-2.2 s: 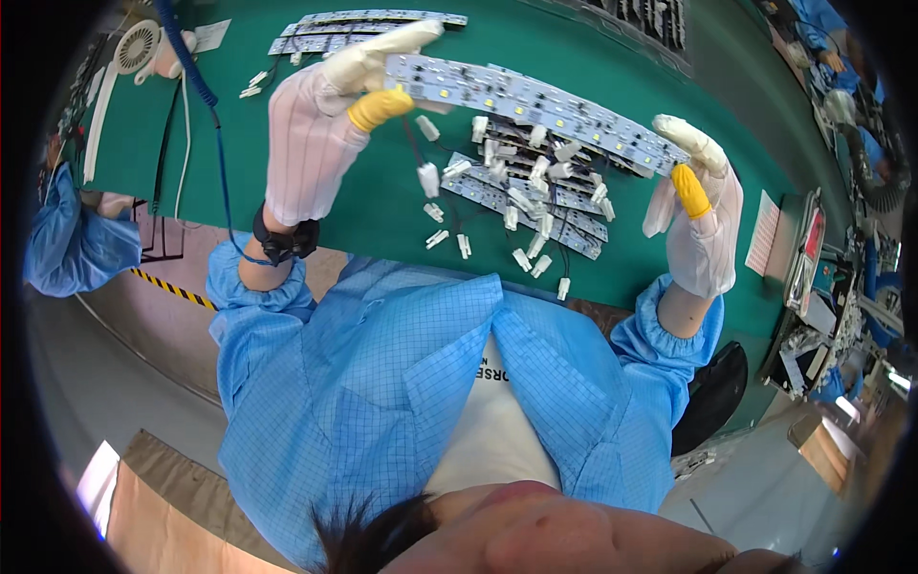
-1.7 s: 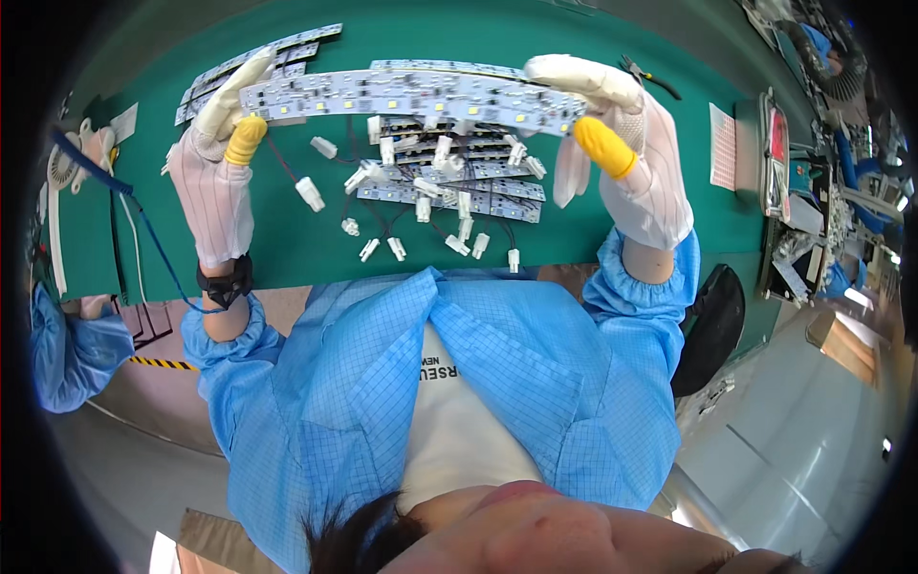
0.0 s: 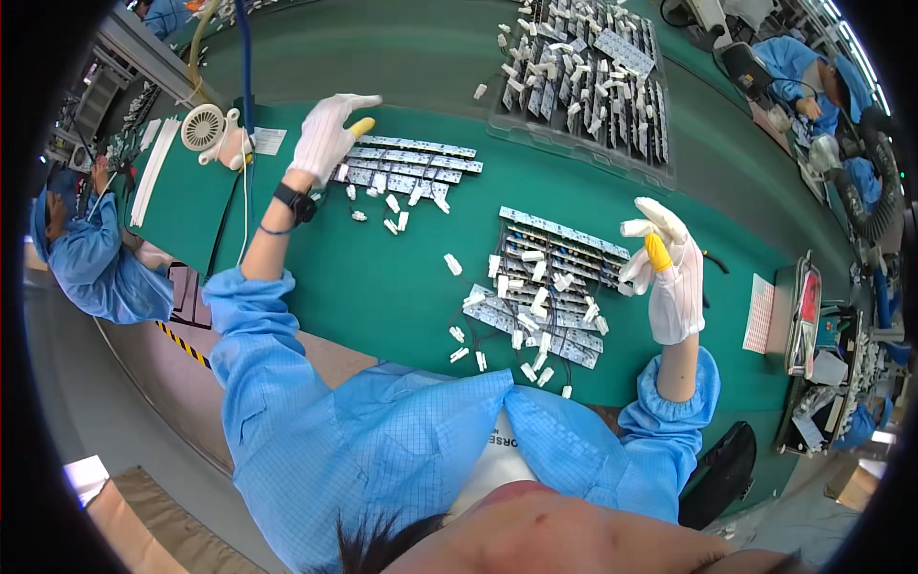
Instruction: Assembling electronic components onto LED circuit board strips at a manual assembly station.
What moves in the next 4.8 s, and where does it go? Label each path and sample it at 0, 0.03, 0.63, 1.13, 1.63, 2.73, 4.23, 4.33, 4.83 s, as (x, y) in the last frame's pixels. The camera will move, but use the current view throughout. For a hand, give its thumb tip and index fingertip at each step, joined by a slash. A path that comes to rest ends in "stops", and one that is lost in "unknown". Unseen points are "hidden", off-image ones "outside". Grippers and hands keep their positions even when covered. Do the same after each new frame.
bunch of wired LED strips: (402, 166) (402, 166) (401, 33) (393, 55) stops
long white LED circuit strip: (565, 232) (565, 232) (565, 232) (565, 232) (578, 215) (545, 215) (576, 221) (576, 220) (561, 211)
left hand: (375, 128)/(382, 108) (379, 132)/(387, 102) (384, 44)/(383, 20) (460, 184)/(481, 141) (455, 162)/(501, 166) (486, 245)/(496, 200) (455, 189)/(454, 151) (455, 189)/(456, 160) (463, 222)/(469, 169)
right hand: (655, 239)/(643, 204) (657, 239)/(645, 203) (672, 233)/(658, 205) (635, 240)/(622, 229) (647, 231)/(645, 217) (685, 248)/(668, 211) (676, 265)/(652, 222) (684, 270)/(647, 223) (664, 247)/(647, 219)

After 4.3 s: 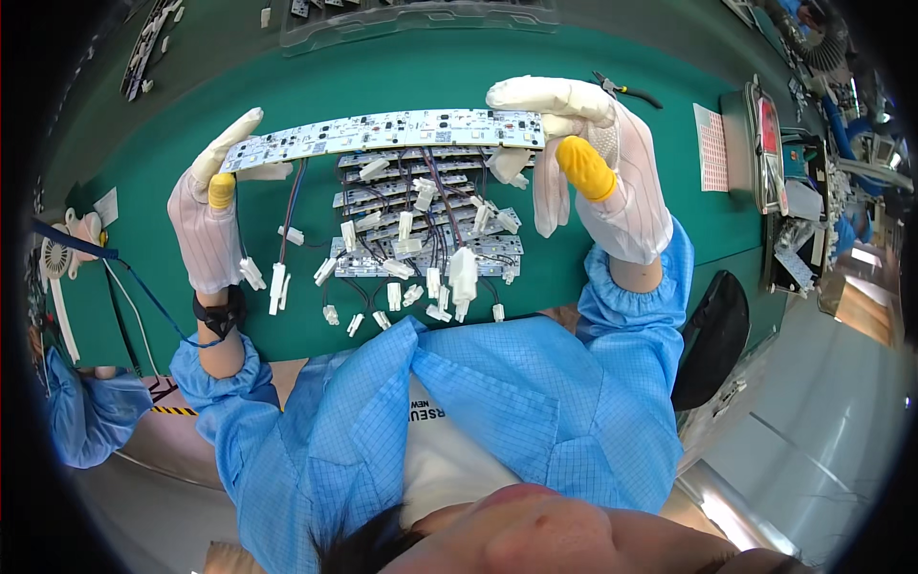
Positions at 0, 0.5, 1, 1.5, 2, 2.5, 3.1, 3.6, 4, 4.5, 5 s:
long white LED circuit strip: (383, 131) (337, 145) (299, 151) (304, 155) (340, 143) (357, 128) (315, 162) (181, 180) stops
long white LED circuit strip: hidden hidden hidden hidden (397, 149) (397, 149) (413, 124) (423, 109) (331, 153) (357, 146) (367, 141)
left hand: (233, 170)/(241, 121) (244, 215)/(242, 133) (247, 168)/(249, 109) (243, 164)/(246, 107) (240, 203)/(271, 144) (239, 145)/(263, 115) (240, 143)/(270, 121) (203, 138)/(195, 98) (266, 171)/(319, 122) (286, 205)/(286, 143) (271, 192)/(271, 126)
right hand: (582, 160)/(508, 86) (546, 114)/(513, 78) (540, 130)/(510, 81) (549, 137)/(509, 78) (530, 110)/(499, 79) (534, 111)/(496, 119) (499, 131)/(489, 63) (529, 109)/(512, 100) (488, 134)/(489, 60) (557, 106)/(513, 72) (550, 114)/(527, 91)

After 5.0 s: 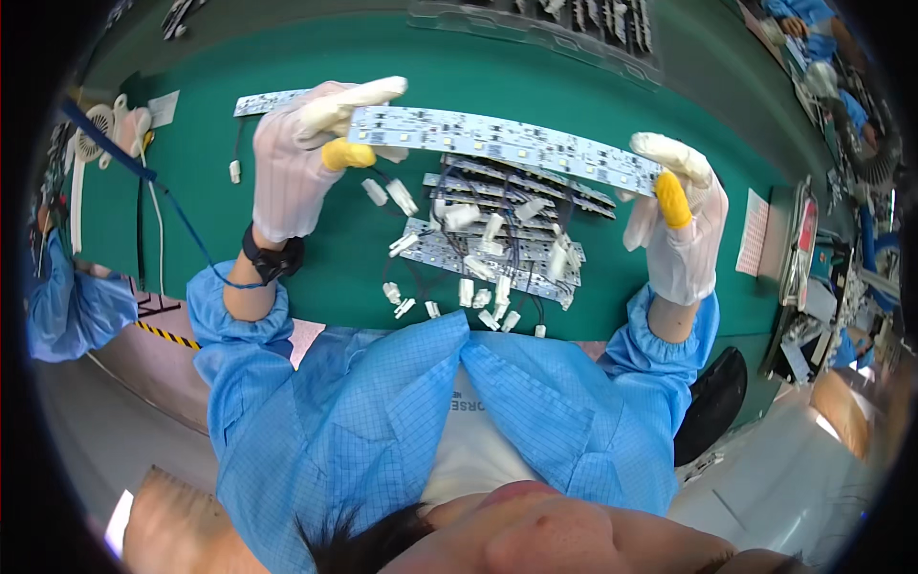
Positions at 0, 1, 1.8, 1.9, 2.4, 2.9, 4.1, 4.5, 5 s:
long white LED circuit strip: (509, 141) (500, 134) (499, 133) (503, 128) (507, 136) (494, 127) (494, 130) (485, 121) (332, 77)
left hand: (387, 153)/(394, 85) (369, 135)/(361, 71) (385, 150)/(397, 94) (384, 147)/(392, 91) (378, 94)/(376, 55) (362, 152)/(379, 61) (334, 103)/(370, 124) (340, 95)/(391, 74) (249, 74)/(245, 49)
right hand: (663, 175)/(640, 143) (648, 179)/(629, 131) (666, 183)/(626, 125) (666, 177)/(629, 124) (665, 218)/(607, 139) (660, 176)/(616, 118) (669, 184)/(606, 143) (622, 179)/(586, 125) (600, 189)/(576, 166)

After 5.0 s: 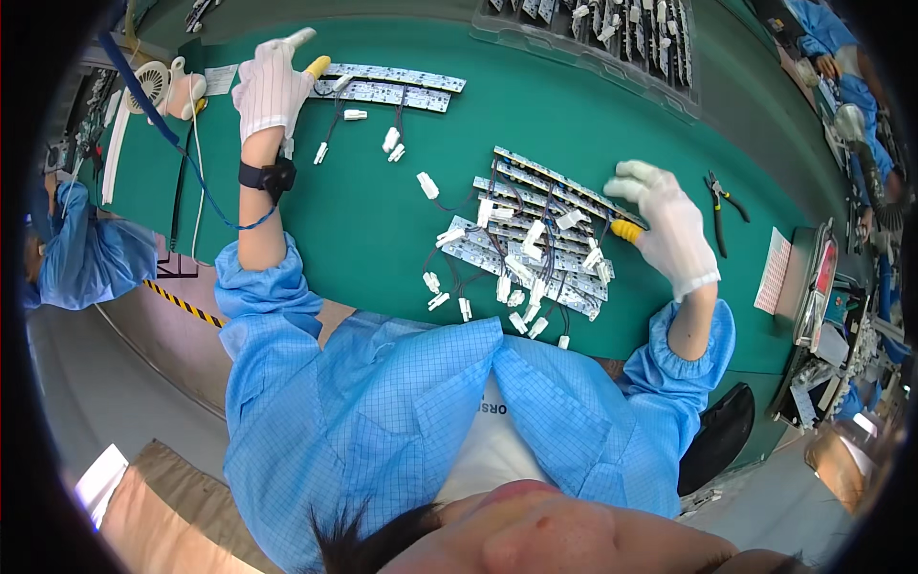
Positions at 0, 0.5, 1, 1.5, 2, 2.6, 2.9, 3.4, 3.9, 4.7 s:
long white LED circuit strip: (567, 182) (577, 142) (557, 164) (556, 150) (561, 151) (576, 152) (574, 153) (566, 154) (551, 147) (554, 137)
left hand: (311, 59)/(310, 35) (432, 75)/(469, 61) (481, 148)/(500, 116) (454, 166)/(452, 101) (443, 144)/(452, 92) (432, 110)/(435, 66) (431, 123)/(433, 70) (419, 132)/(420, 70) (437, 153)/(453, 91) (451, 113)/(458, 72)
right hand: (635, 212)/(615, 187) (664, 180)/(663, 166) (663, 178)/(649, 149) (697, 187)/(677, 146) (698, 206)/(677, 162) (704, 218)/(660, 166) (703, 225)/(667, 164) (689, 222)/(660, 166) (691, 218)/(663, 159) (683, 205)/(661, 158)

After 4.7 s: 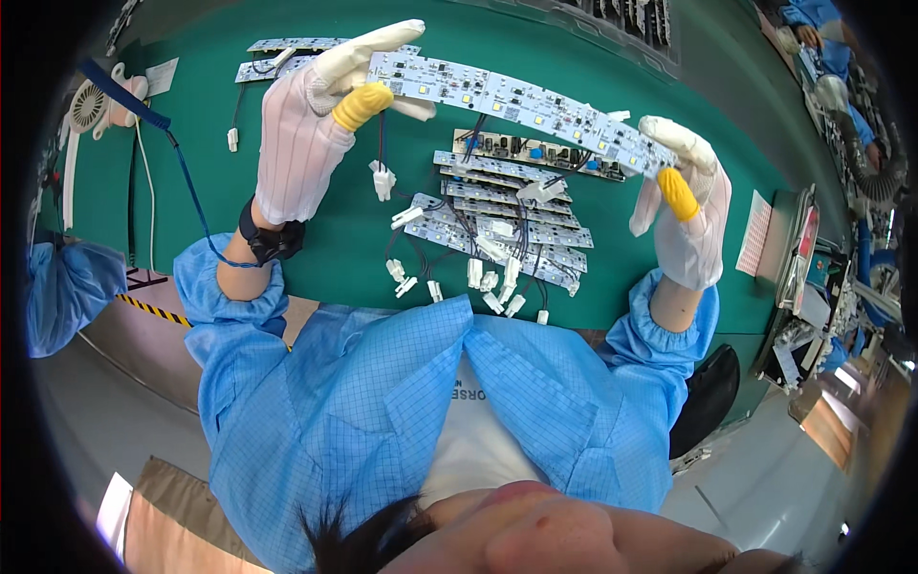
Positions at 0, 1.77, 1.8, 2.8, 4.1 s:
long white LED circuit strip: (528, 103) (523, 111) (527, 112) (511, 108) (345, 31)
long white LED circuit strip: (541, 152) (541, 152) (541, 152) (541, 152) (548, 112)
left hand: (405, 82)/(412, 34) (386, 85)/(392, 65) (384, 80)/(385, 61) (409, 77)/(425, 50) (432, 123)/(443, 73)
right hand: (676, 179)/(646, 123) (662, 165)/(627, 140) (660, 170)/(626, 147) (643, 168)/(604, 115) (700, 168)/(649, 108)

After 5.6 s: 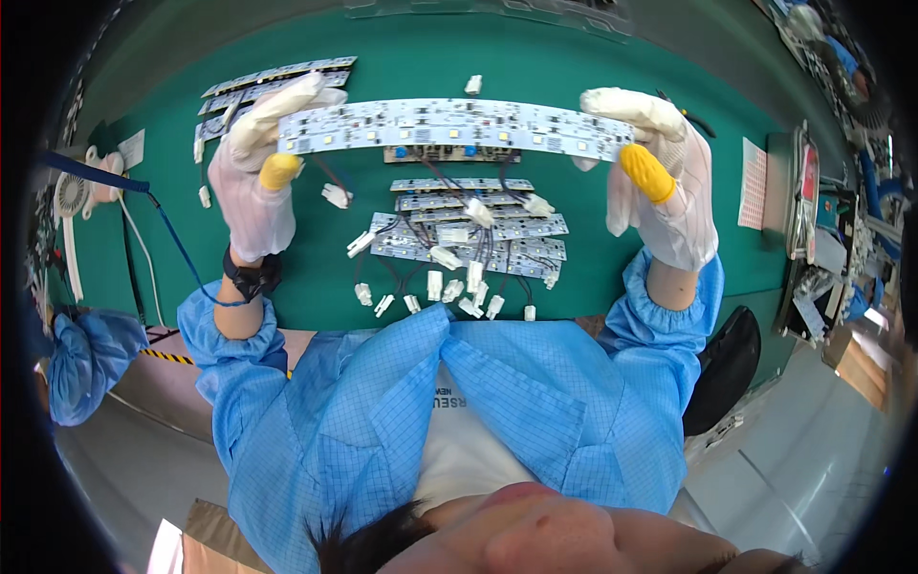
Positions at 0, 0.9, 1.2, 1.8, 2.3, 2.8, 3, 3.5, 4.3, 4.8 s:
long white LED circuit strip: (456, 122) (449, 113) (454, 108) (455, 103) (439, 113) (443, 99) (444, 102) (349, 79) (269, 63) (269, 63)
short white LED circuit strip: (452, 154) (452, 154) (452, 154) (452, 154) (452, 154) (452, 154) (452, 154) (452, 154) (493, 126) (483, 128)
left hand: (292, 162)/(308, 83) (311, 151)/(315, 78) (324, 152)/(334, 88) (307, 139)/(339, 75) (300, 153)/(327, 91) (302, 98)/(330, 76) (293, 108)/(337, 109) (262, 60)/(290, 54) (368, 163)/(441, 85) (404, 179)/(396, 112)
right hand: (645, 158)/(590, 101) (631, 137)/(587, 88) (631, 130)/(595, 84) (635, 141)/(596, 89) (602, 109)/(571, 84) (642, 149)/(574, 102) (650, 133)/(571, 105) (529, 160)/(523, 102) (587, 116)/(557, 111) (615, 129)/(559, 89)

